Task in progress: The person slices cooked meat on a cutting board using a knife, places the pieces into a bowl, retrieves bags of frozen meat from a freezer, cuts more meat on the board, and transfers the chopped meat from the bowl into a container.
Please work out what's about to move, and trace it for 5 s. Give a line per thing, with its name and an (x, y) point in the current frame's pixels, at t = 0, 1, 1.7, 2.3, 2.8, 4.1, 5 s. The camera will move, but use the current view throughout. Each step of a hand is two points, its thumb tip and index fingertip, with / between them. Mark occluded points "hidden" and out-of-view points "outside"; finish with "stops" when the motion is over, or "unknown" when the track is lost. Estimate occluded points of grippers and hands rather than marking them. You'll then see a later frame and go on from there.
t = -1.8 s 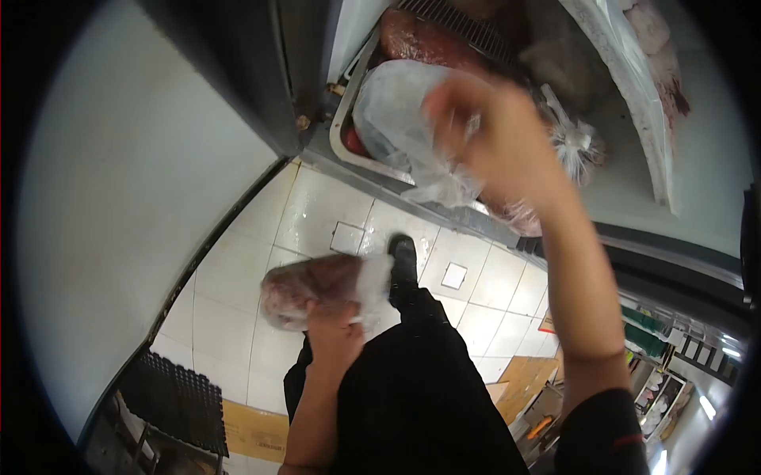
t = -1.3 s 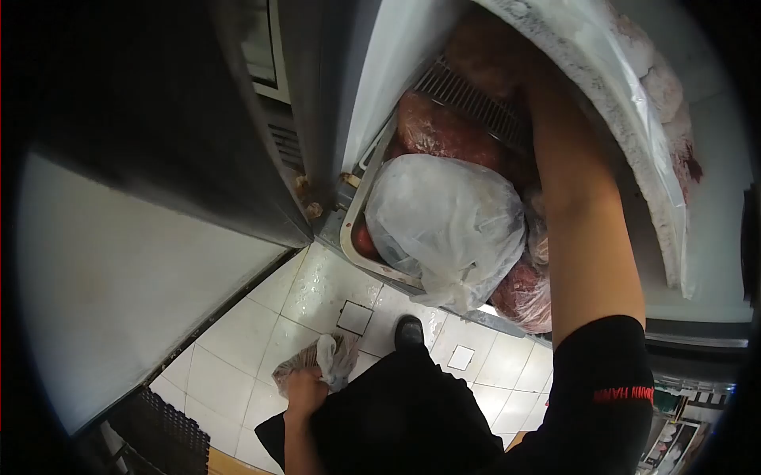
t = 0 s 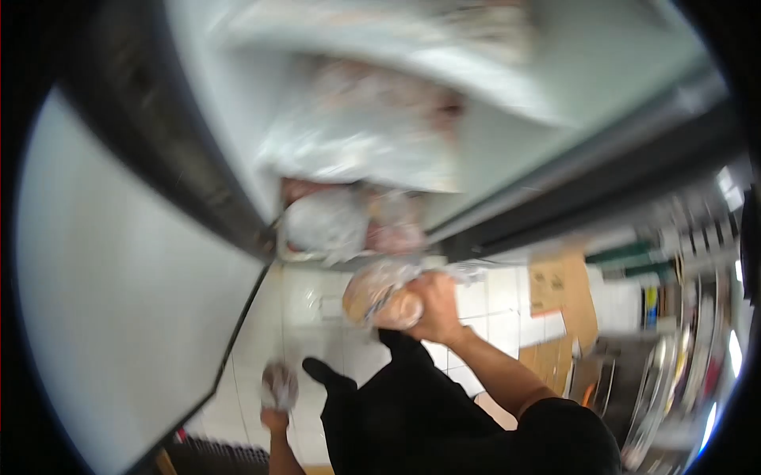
clear bag of dark frozen meat: (279, 385) (538, 344) (643, 345) (682, 377) (665, 380) hidden hidden
clear bag of yellow-orange frozen meat: (380, 297) (619, 429) (616, 430) (663, 402) (662, 392) hidden hidden
left hand: (280, 409)/(277, 408) (543, 342)/(536, 335) (648, 339)/(647, 339) (690, 375)/(690, 374) (665, 381)/(664, 381) (614, 394)/(613, 393) (541, 416)/(531, 414)
right hand: (401, 315)/(411, 284) (618, 440)/(619, 428) (619, 436)/(614, 433) (665, 406)/(661, 409) (661, 387)/(659, 390) (599, 328)/(598, 325) (602, 306)/(600, 302)

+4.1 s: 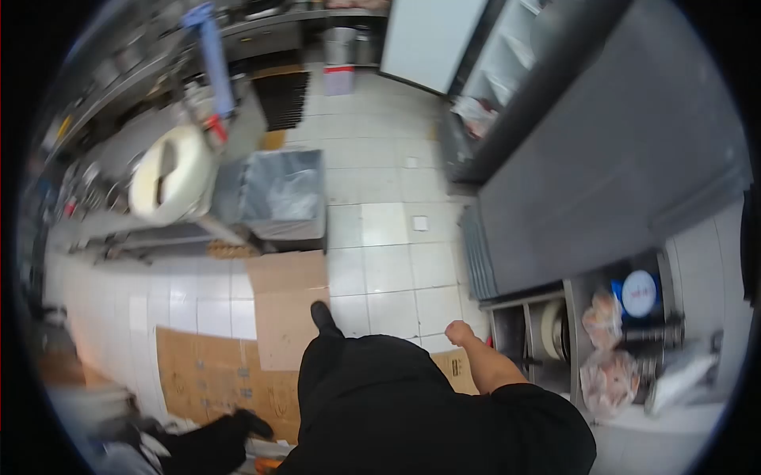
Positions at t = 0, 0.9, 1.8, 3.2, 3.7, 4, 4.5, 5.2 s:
clear bag of pale white meat: hidden hidden (493, 99) (512, 113) (512, 116) (496, 97) stops
left hand: (311, 434)/(312, 437) (382, 162)/(383, 162) (383, 143)/(379, 140) (444, 108)/(448, 103) (466, 114)/(472, 106) stops
right hand: (447, 332)/(449, 336) (482, 298)/(485, 300) (464, 119)/(468, 112) (509, 114)/(518, 118) (518, 108)/(526, 110) (501, 96)/(507, 95) (523, 109)/(530, 108) (533, 123)/(540, 123)

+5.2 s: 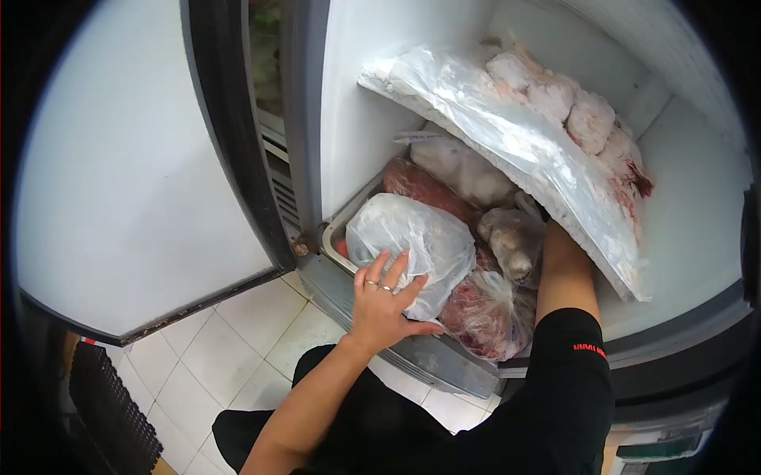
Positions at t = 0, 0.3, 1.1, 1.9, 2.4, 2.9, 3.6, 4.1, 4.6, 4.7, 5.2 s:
clear bag of bright red meat: hidden hidden hidden (531, 237) (433, 242) (409, 272) (386, 327) (443, 279) (444, 207) (453, 192) (534, 189)
left hand: (438, 330)/(425, 279) (439, 330)/(426, 279) (436, 331)/(422, 280) (433, 333)/(419, 281) (433, 334)/(402, 289) (431, 333)/(408, 287) (407, 315)/(406, 290) (412, 303)/(397, 272) (428, 327)/(403, 282) stops
right hand: (558, 171)/(569, 160) (558, 167)/(570, 155) (550, 152)/(563, 134) (490, 265)/(499, 240) (472, 257)/(524, 206) (416, 290)/(479, 252) (386, 386)/(384, 368) (411, 312)/(451, 272) (455, 234)/(473, 190) (462, 224)/(485, 180) (540, 193)/(560, 187)

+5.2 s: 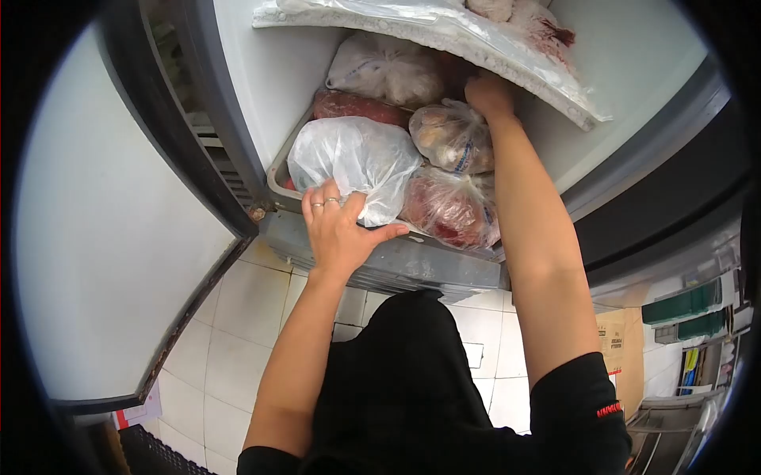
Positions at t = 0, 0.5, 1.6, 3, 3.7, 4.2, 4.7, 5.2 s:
right hand: (465, 74)/(483, 65) (417, 99)/(420, 72) outside unknown

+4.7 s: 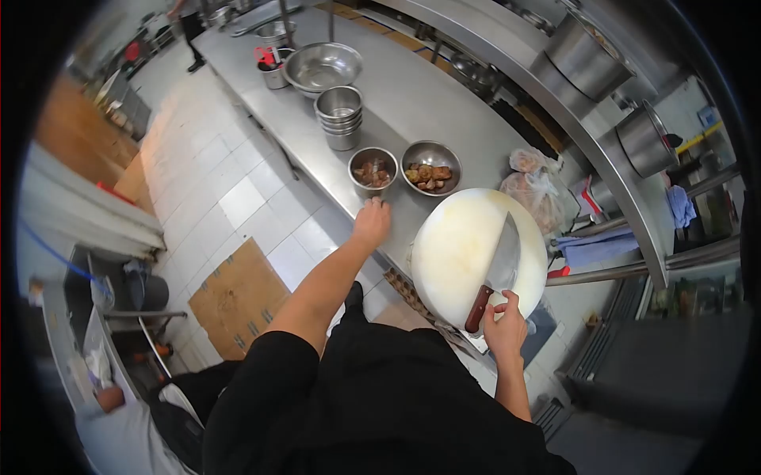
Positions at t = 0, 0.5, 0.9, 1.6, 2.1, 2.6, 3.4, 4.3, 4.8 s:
large knife with wooden handle: (501, 264) (504, 258) (505, 258) (517, 260) (484, 256) (479, 244) (500, 302) (500, 303) (498, 270)
small piece of cooked meat: hidden hidden (414, 153) (468, 243) (469, 242) (463, 240) hidden hidden hidden
long strip of cooked meat: (432, 173) (432, 173) (432, 173) (432, 173) (432, 173) (432, 173) (432, 173) (480, 241) (482, 252)
left hand: (383, 219)/(385, 208) (421, 169)/(420, 159) (420, 145)/(418, 150) (469, 239)/(468, 237) (460, 243)/(466, 238) (461, 241)/(466, 236) (430, 192)/(431, 184) (487, 223)/(492, 207) (473, 257)/(488, 238)
right hand: (488, 308)/(505, 293) (476, 295)/(499, 288) (475, 297)/(502, 287) (501, 298)/(521, 289) (483, 293)/(490, 298) (487, 280)/(491, 280) (493, 323)/(486, 327) (495, 321)/(489, 326) (498, 299)/(502, 305)

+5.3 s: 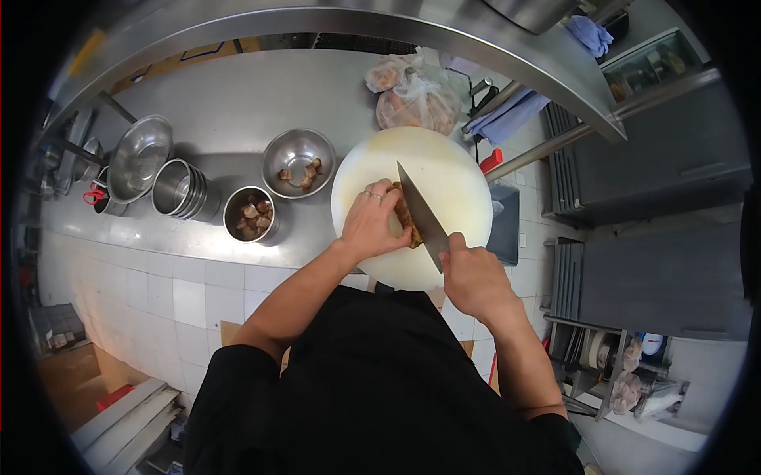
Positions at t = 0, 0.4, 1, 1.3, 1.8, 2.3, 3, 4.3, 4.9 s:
large knife with wooden handle: (424, 220) (413, 213) (403, 189) (407, 195) (491, 188) (467, 210) (450, 210) (410, 211) (412, 224)
long strip of cooked meat: (405, 215) (401, 213) (400, 197) (402, 196) (429, 207) (438, 218) (437, 219) (425, 230) (420, 237)
left hand: (406, 229)/(400, 195) (405, 225)/(396, 193) (400, 214)/(395, 188) (399, 205)/(395, 191) (408, 206)/(420, 189) (425, 228)/(420, 213) (424, 225)/(424, 216) (408, 239)/(411, 226) (402, 251)/(406, 233)
right hand: (445, 256)/(457, 256) (447, 260)/(450, 252) (444, 227)/(446, 223) (444, 231)/(448, 227) (490, 232)/(497, 238) (486, 256)/(491, 253) (471, 241)/(478, 240) (445, 251)/(448, 243) (451, 261)/(452, 252)

